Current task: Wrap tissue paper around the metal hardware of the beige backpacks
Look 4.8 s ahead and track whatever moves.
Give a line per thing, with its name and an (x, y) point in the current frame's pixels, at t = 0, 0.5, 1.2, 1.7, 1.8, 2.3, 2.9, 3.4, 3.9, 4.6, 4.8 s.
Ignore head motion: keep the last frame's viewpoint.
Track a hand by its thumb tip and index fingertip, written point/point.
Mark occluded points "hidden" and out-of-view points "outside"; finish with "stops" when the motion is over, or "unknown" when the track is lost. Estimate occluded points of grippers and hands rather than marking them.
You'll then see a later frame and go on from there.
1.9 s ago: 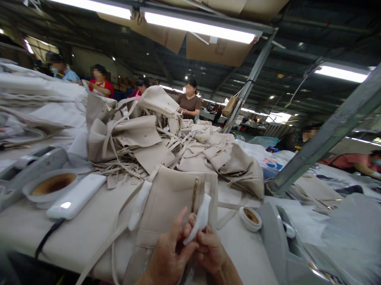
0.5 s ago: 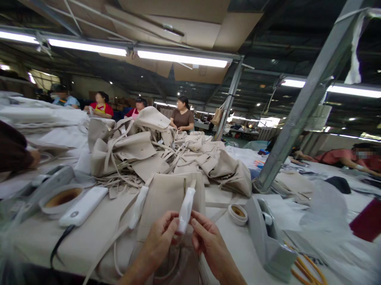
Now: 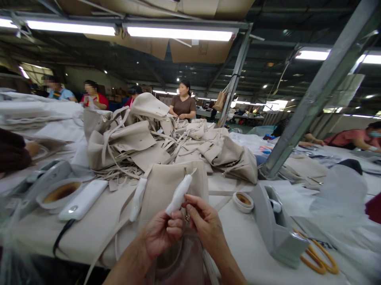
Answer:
beige backpack: (173, 207) (174, 205) (164, 200) (166, 201) (167, 200) (166, 201) (167, 208) stops
white tissue paper wrap: (179, 196) (181, 197) (187, 201) (190, 201) (191, 201) (191, 201) (192, 203) (195, 205) (193, 206) stops
piece of clear tape: hidden hidden hidden hidden hidden (300, 225) (193, 227) (188, 222) hidden hidden hidden
left hand: (180, 214)/(174, 212) (183, 212)/(181, 216) (187, 218)/(187, 214) (196, 221)/(186, 218) (196, 220)/(187, 217) (195, 219)/(187, 216) (190, 227)/(191, 227) (189, 231)/(194, 230) (181, 224)/(190, 221) (185, 225)/(186, 224) (186, 224)/(185, 226)
right hand: (186, 205)/(183, 198) (179, 208)/(186, 203) (265, 230)/(260, 232) (291, 217)/(292, 229) (289, 219)/(293, 231) (302, 226)/(314, 238) (194, 225)/(201, 240) (194, 220)/(194, 232) (192, 231)/(190, 238) (189, 226)/(191, 219) (189, 224)/(193, 222)

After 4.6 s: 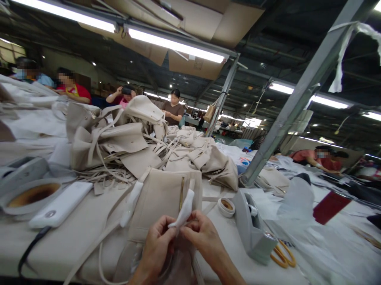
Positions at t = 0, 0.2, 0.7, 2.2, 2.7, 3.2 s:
beige backpack: (164, 212) (162, 213) (162, 213) hidden hidden (141, 71)
white tissue paper wrap: (185, 210) (184, 209) (181, 211) hidden hidden (170, 42)

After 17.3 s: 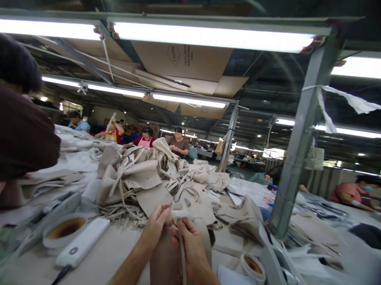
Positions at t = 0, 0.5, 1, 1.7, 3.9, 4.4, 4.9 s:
beige backpack with wrapped handle: (182, 241) (183, 249) (184, 257) (184, 256) (184, 253) (185, 250) (183, 248)
left hand: (172, 212)/(175, 212) outside/(191, 276) outside/(171, 283) outside (173, 284)/outside (186, 278)/outside (177, 284)/outside
right hand: (176, 218)/(176, 217) (175, 279)/(171, 283) outside outside/(182, 283) unknown

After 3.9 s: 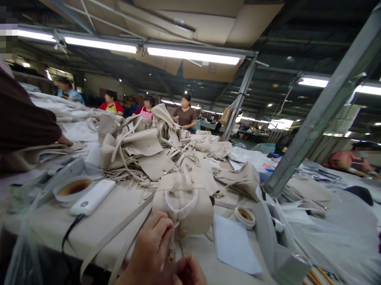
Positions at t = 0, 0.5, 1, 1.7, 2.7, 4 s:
beige backpack with wrapped handle: (182, 207) (183, 205) (181, 204) (170, 191) stops
left hand: (172, 231)/(174, 238) (183, 226)/(181, 232) (175, 230)/(174, 237) (160, 206)/(159, 208) (155, 211)/(155, 210) (160, 213)/(159, 211)

